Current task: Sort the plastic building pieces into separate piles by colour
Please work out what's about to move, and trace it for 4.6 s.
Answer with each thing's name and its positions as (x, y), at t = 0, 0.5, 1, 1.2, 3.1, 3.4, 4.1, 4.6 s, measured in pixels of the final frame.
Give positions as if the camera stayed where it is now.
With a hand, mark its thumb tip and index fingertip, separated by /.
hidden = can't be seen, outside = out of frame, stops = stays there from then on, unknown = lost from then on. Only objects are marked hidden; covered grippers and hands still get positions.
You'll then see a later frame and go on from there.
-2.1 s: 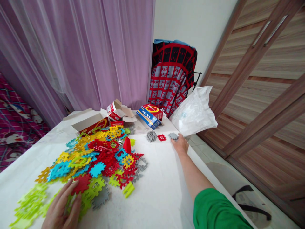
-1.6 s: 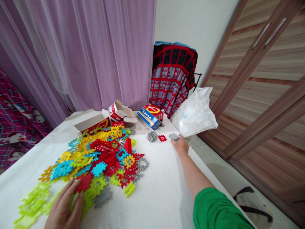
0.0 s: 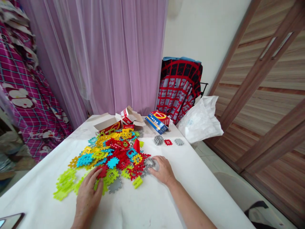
grey open-centred building piece: (150, 163) (150, 164) (169, 156) (169, 157) (181, 141) stops
right hand: (151, 168)/(151, 161) (154, 169)/(150, 158) (168, 161)/(170, 156) (171, 161)/(173, 157) (180, 143)/(185, 139) (181, 143)/(185, 139) (188, 145)/(189, 142) (184, 144)/(185, 143)

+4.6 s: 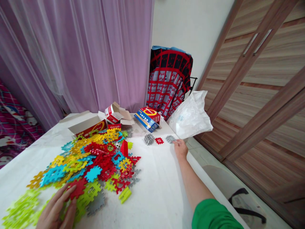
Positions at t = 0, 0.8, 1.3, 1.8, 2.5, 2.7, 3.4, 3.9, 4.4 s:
left hand: (73, 203)/(76, 189) (73, 204)/(76, 189) (73, 203)/(76, 189) (74, 200)/(77, 186) (72, 214)/(78, 195) (65, 220)/(61, 202) (67, 210)/(66, 196) (60, 218)/(60, 196) (68, 208)/(63, 193)
right hand: (175, 142)/(176, 141) (176, 145)/(172, 144) (175, 145)/(171, 144) (177, 147)/(174, 146) (167, 167)/(162, 166) (163, 172)/(159, 171) (159, 182)/(154, 181) (155, 179)/(150, 176) (142, 172)/(139, 168)

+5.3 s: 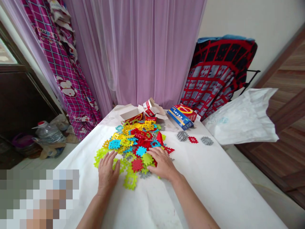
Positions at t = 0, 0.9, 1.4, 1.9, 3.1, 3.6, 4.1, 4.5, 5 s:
lime green square building piece: (148, 159) (181, 154) (180, 153) (174, 145) (161, 136) (160, 135) (164, 140) (163, 139) (172, 145)
right hand: (150, 165)/(146, 154) (180, 157)/(180, 151) (181, 157)/(180, 151) (175, 150)/(175, 145) (164, 139)/(161, 137) (162, 137)/(161, 136) (168, 138)/(168, 136) (163, 141)/(167, 137) (170, 145)/(177, 143)

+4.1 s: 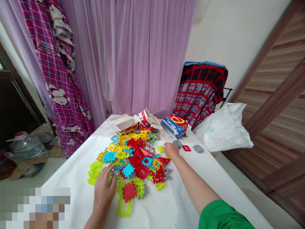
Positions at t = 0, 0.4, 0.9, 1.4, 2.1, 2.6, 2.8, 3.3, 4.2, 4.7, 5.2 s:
lime green square building piece: (161, 149) (160, 149) (168, 154) (177, 158) (190, 163) (190, 163) (189, 163) (195, 163) stops
left hand: (114, 174)/(114, 166) (114, 174)/(114, 166) (114, 173)/(114, 166) (114, 173)/(114, 166) (114, 173)/(113, 166) (114, 173)/(113, 166) (114, 173)/(113, 166) (113, 174)/(113, 167) (124, 130)/(121, 126) (117, 125)/(113, 123) unknown
right hand: (164, 147)/(164, 146) (160, 150)/(163, 146) (167, 154)/(172, 152) unknown

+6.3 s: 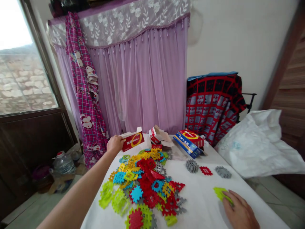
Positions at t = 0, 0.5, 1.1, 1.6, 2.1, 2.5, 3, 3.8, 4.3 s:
lime green square building piece: (221, 193) (224, 196) (222, 192) (209, 194) (209, 194) (206, 194) (203, 192) (202, 190) (201, 189)
open red cardboard box with yellow logo: (132, 140) (137, 145) stops
left hand: (125, 140)/(123, 136) (125, 155)/(125, 150) (115, 190)/(114, 184) (113, 190)/(113, 183) (113, 190)/(111, 184) stops
right hand: (226, 198)/(222, 194) (226, 197)/(225, 192) (221, 195)/(227, 189) (211, 202)/(208, 187) (209, 200)/(209, 184) (209, 200)/(208, 185) (204, 198)/(204, 186) stops

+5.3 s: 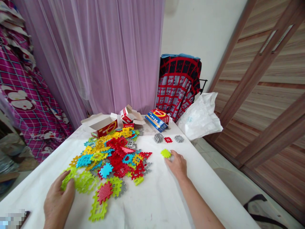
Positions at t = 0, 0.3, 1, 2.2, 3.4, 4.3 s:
lime green square building piece: (166, 153) (166, 153) (171, 153) (146, 142) (144, 143) (144, 143)
left hand: (72, 176)/(69, 172) (71, 176)/(68, 172) (72, 177)/(70, 172) (73, 175)/(72, 171) (81, 176)/(82, 168) (85, 174)/(88, 167)
right hand: (168, 158)/(170, 152) (168, 158)/(170, 152) (172, 157)/(176, 151) (146, 145)/(149, 142) (130, 175)/(129, 173) (113, 177)/(112, 170)

